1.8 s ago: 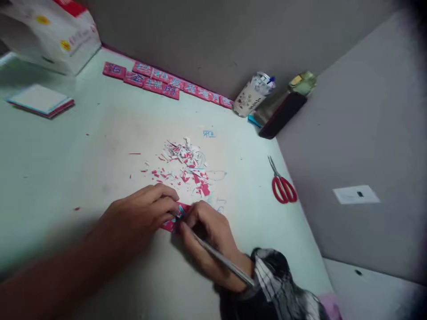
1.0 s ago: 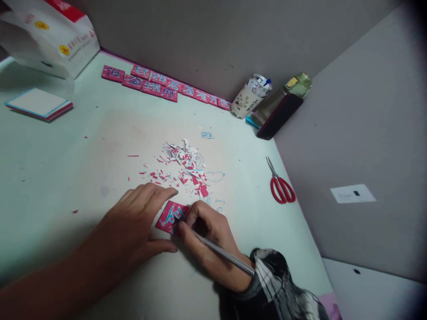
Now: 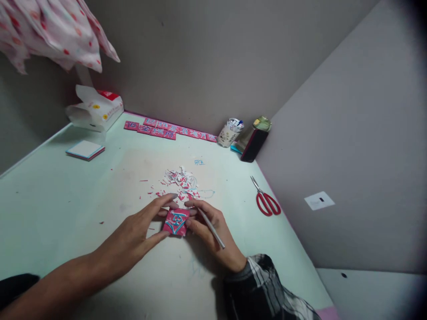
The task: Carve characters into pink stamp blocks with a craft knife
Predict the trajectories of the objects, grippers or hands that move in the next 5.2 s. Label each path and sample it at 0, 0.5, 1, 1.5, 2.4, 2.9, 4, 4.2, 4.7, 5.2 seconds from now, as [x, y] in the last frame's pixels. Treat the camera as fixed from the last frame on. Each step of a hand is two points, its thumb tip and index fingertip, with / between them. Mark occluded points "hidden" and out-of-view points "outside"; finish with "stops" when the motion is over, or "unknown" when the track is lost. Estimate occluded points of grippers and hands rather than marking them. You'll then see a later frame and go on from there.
silver craft knife: [209, 225] [209, 226] [211, 225] [213, 226] [212, 224] [224, 214] [209, 240] [207, 240] [206, 241] [207, 244]
left hand: [170, 226]/[173, 196] [168, 212]/[169, 196] [170, 213]/[170, 199] [174, 221]/[171, 201] [171, 220]/[169, 202] [171, 219]/[172, 206] [167, 232]/[173, 209] [168, 231]/[173, 209] [166, 230]/[172, 209] [170, 228]/[171, 207]
right hand: [184, 221]/[185, 206] [181, 228]/[185, 220] [184, 224]/[188, 215] [185, 226]/[190, 216] [185, 222]/[189, 216] [215, 197]/[198, 197] [183, 230]/[187, 233] [182, 232]/[186, 235] stops

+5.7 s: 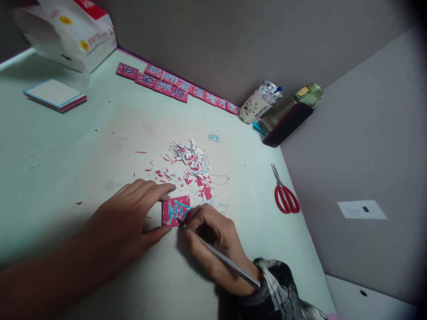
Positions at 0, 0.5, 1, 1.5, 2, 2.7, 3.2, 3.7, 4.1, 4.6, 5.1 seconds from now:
left hand: [169, 219]/[173, 191] [166, 217]/[174, 191] [164, 216]/[173, 192] [166, 217]/[174, 191] [165, 217]/[172, 191] [163, 215]/[172, 189] [163, 216]/[172, 189] [163, 217]/[173, 191] [167, 219]/[174, 194] [172, 225]/[171, 202] [169, 228]/[158, 219]
right hand: [187, 233]/[192, 242] [186, 231]/[191, 239] [187, 234]/[188, 241] [189, 236]/[193, 243] [189, 235]/[194, 242] [194, 227]/[189, 235] [188, 232]/[190, 238] [188, 233]/[190, 241] [187, 233]/[190, 239] [188, 232]/[191, 238] [192, 226]/[195, 234]

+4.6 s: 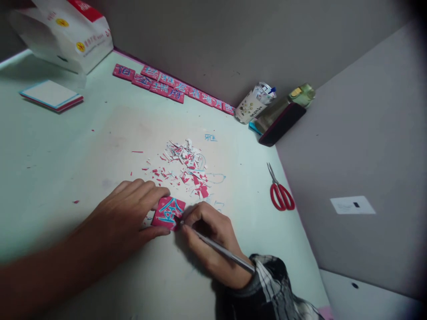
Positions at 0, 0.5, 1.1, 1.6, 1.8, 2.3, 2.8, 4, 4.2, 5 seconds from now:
left hand: [169, 223]/[169, 200] [166, 226]/[155, 217] [169, 221]/[172, 198] stops
right hand: [184, 229]/[187, 235] [188, 223]/[191, 230] [190, 223]/[194, 230] [190, 223]/[191, 229] [190, 224]/[192, 230] [189, 224]/[192, 231] [190, 227]/[193, 233] [189, 221]/[191, 227] stops

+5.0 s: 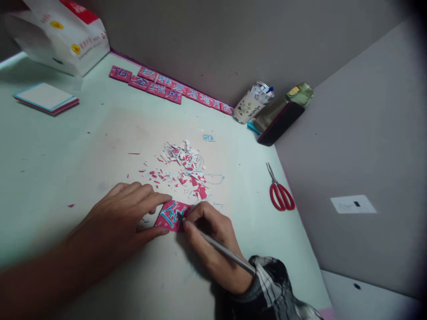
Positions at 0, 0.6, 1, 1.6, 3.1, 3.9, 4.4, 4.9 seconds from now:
pink carved stamp block: [172, 216] [172, 216] [173, 215] [173, 215] [171, 219] [173, 224] stops
silver craft knife: [218, 245] [222, 240] [219, 248] [217, 258] [221, 251] [221, 248] [216, 271] [224, 257]
left hand: [167, 220]/[170, 202] [166, 220]/[169, 202] [166, 222]/[169, 202] [165, 222]/[168, 201] [165, 222]/[159, 220] [160, 226]/[168, 205] [168, 228]/[173, 212] [166, 227]/[172, 212]
right hand: [186, 224]/[190, 233] [186, 225]/[195, 231] [187, 231]/[194, 237] [187, 232]/[191, 241] [188, 231]/[193, 238] [187, 229]/[196, 237] [186, 236]/[189, 246] [193, 227]/[199, 238]

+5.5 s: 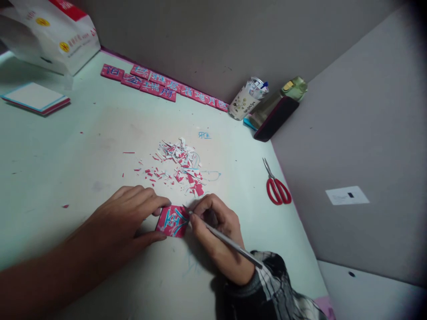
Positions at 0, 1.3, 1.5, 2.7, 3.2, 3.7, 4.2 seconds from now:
pink carved stamp block: [172, 220] [183, 207] [176, 211] [156, 200] [151, 196] [154, 201] [154, 196]
silver craft knife: [223, 237] [233, 235] [231, 231] [207, 235] [202, 205] [187, 214] [178, 226]
left hand: [164, 227]/[170, 210] [155, 204]/[149, 187] [163, 211]/[158, 201] [158, 203]/[148, 207] [148, 195]/[148, 188] [154, 198]/[154, 196] [157, 197]/[157, 187]
right hand: [192, 216]/[198, 226] [201, 208]/[200, 214] [195, 214]/[198, 215] [209, 229]/[188, 195] [201, 215]/[199, 181] [197, 226]/[182, 210] [180, 236]/[169, 228]

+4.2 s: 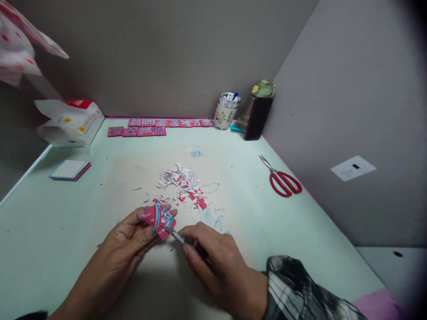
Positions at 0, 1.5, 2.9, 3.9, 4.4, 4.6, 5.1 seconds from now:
left hand: [160, 220]/[162, 212] [163, 223]/[163, 220] [158, 221]/[160, 213] [160, 225]/[165, 213] [161, 226]/[162, 213] [161, 226]/[161, 216] [162, 229]/[167, 220]
right hand: [185, 248]/[174, 243] [182, 248]/[175, 246] [188, 244]/[176, 240] [186, 242]/[177, 242] [190, 246]/[167, 219] [192, 250]/[166, 223] [190, 245]/[171, 226]

